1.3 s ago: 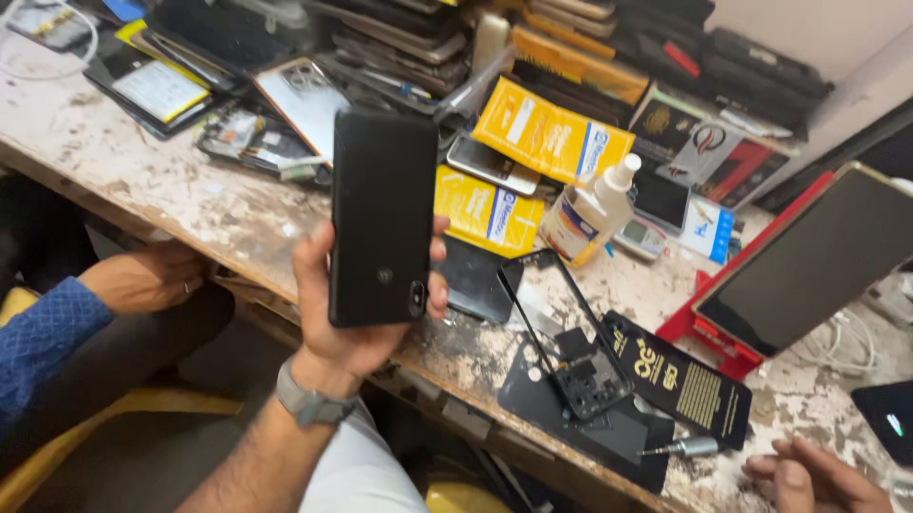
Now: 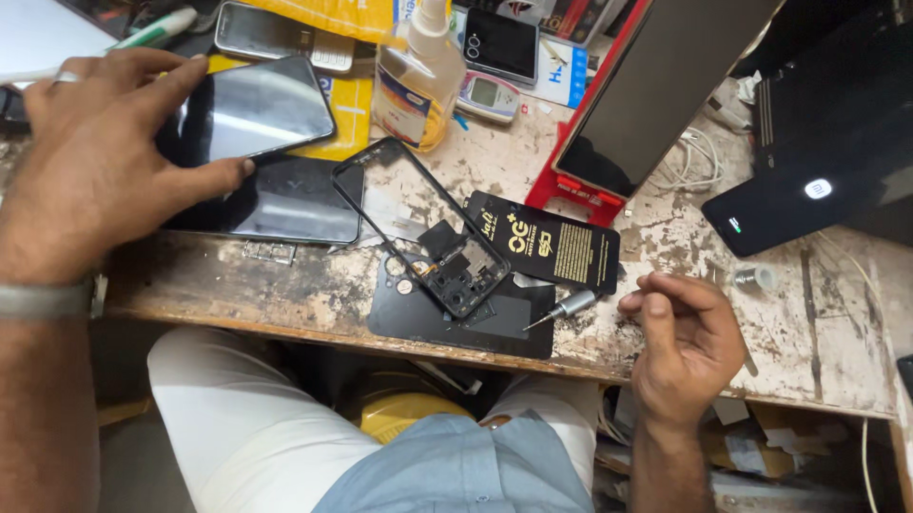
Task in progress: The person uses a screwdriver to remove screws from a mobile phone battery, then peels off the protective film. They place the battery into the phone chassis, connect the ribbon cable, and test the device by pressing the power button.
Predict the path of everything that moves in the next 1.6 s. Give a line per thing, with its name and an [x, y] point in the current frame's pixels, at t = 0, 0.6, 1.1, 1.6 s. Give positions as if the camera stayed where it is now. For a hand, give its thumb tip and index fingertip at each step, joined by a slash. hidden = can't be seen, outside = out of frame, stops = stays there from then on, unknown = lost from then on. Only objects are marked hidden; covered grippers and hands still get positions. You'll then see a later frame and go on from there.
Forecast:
left hand: [236, 178]/[191, 64] [269, 249]/[260, 249] [296, 269]/[281, 295] [338, 257]/[313, 285]
right hand: [655, 295]/[661, 283] [630, 316]/[643, 313] [645, 327]/[653, 344] [654, 315]/[657, 336]

